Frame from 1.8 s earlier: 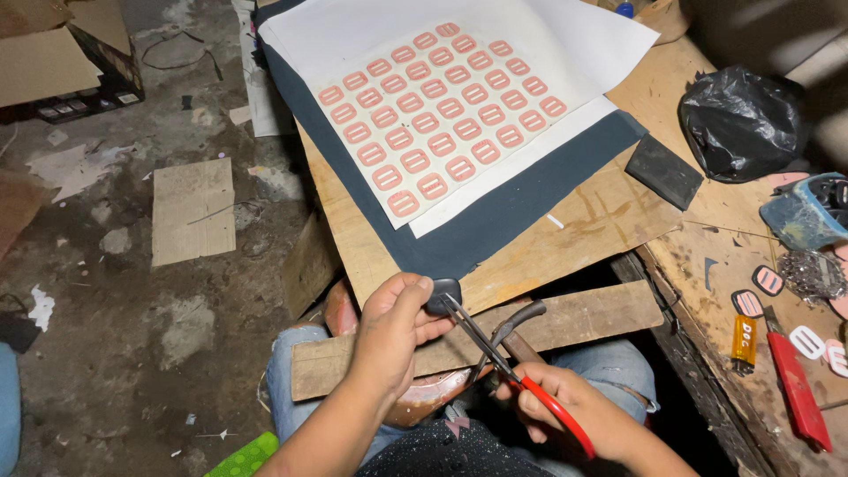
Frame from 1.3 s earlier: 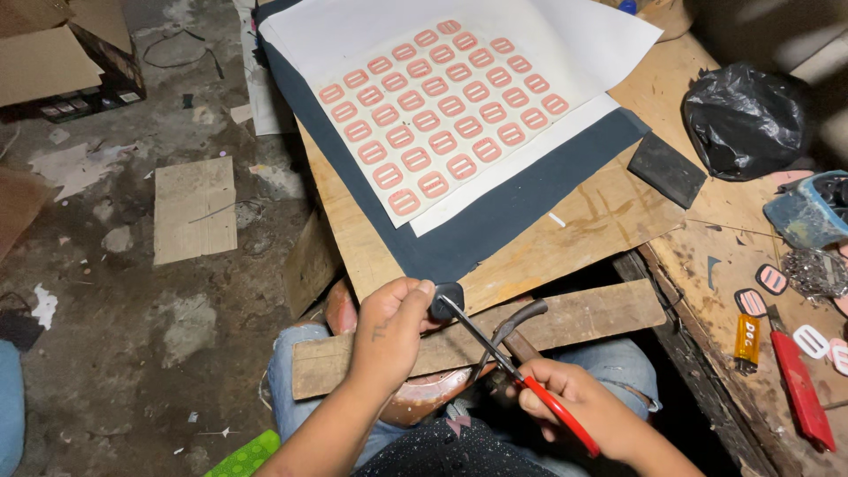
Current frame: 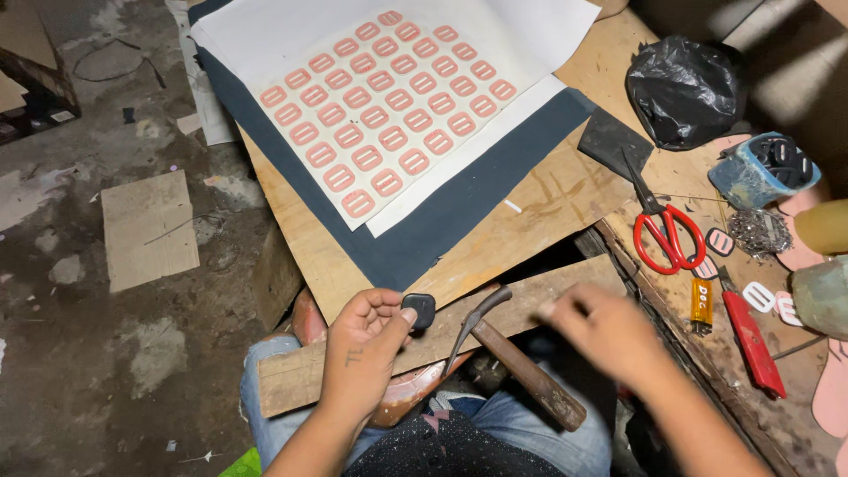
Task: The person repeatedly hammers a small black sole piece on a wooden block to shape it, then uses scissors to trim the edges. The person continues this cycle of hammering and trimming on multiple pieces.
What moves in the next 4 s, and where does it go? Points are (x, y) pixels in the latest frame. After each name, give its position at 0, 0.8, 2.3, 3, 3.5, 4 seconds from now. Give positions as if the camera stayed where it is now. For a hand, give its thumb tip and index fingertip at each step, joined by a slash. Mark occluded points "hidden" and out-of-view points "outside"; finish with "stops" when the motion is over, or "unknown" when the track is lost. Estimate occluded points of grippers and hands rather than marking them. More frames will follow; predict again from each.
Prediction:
small black buckle piece with pink face: (417, 310) (445, 319) (448, 325) (448, 331) (448, 333) (466, 371)
wooden-handled cobbler's hammer: (504, 350) (501, 389) (521, 370) (509, 392) (496, 406) (523, 411)
left hand: (409, 314)/(405, 304) (441, 330)/(438, 320) (434, 345)/(425, 320) (433, 344)/(433, 329) (443, 351)/(445, 345) (440, 369)/(441, 365)
right hand: (555, 316)/(572, 316) (475, 391)/(471, 361) (478, 356)/(488, 338) (462, 383)/(479, 371) (452, 394)/(466, 383) (475, 402)/(498, 402)

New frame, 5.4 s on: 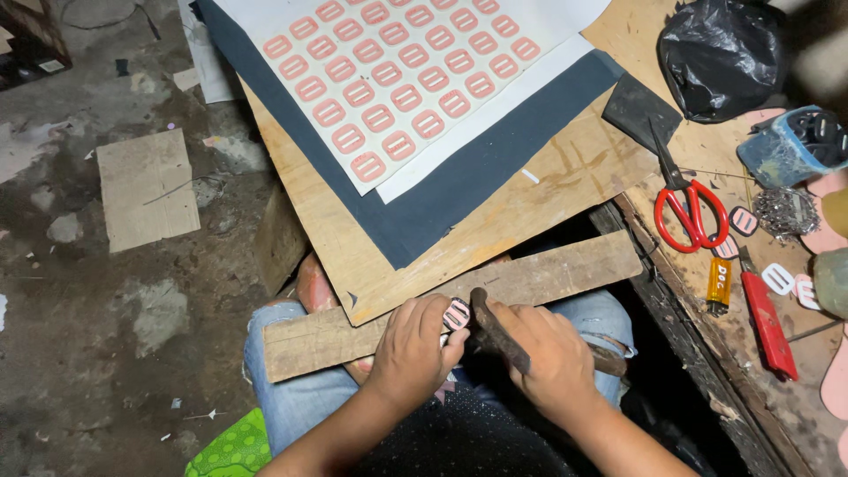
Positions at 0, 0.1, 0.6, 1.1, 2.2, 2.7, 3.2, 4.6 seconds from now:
small black buckle piece with pink face: (456, 315) (456, 315) (451, 321) (453, 316) (453, 316) (449, 308) (450, 307) (470, 332)
wooden-handled cobbler's hammer: (505, 339) (511, 334) (504, 336) (508, 332) (519, 311) (522, 324) (520, 367) (519, 372)
left hand: (463, 339)/(446, 302) (461, 337)/(447, 301) (462, 338)/(448, 301) (461, 338)/(445, 302) (462, 338)/(441, 296) (444, 313)/(450, 300) (447, 309)/(452, 293) (451, 331)/(463, 320)
right hand: (503, 340)/(494, 300) (502, 340)/(497, 301) (493, 339)/(487, 304) (495, 339)/(491, 313) (500, 319)/(493, 309) (532, 343)/(540, 300) (499, 366)/(489, 321) (495, 375)/(482, 332)

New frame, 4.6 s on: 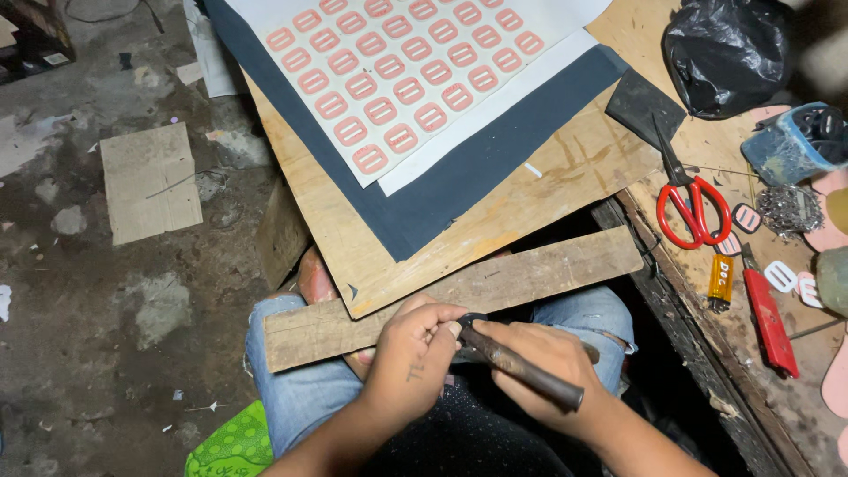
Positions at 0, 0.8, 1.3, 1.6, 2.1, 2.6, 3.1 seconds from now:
small black buckle piece with pink face: (470, 326) (462, 306) (454, 308) (454, 307) (453, 309) (455, 309) (449, 319)
wooden-handled cobbler's hammer: (519, 366) (526, 307) (498, 323) (498, 321) (492, 311) (577, 311) (524, 321)
left hand: (452, 325)/(463, 314) (455, 338)/(454, 320) (454, 340)/(456, 322) (463, 336)/(456, 320) (464, 335)/(452, 326) (447, 310)/(449, 298) (450, 321)/(452, 314)
right hand: (495, 369)/(483, 326) (515, 332)/(522, 300) (491, 331)/(480, 288) (493, 325)/(479, 292) (477, 317)/(473, 289) (555, 339)/(556, 297) (503, 341)/(500, 317)

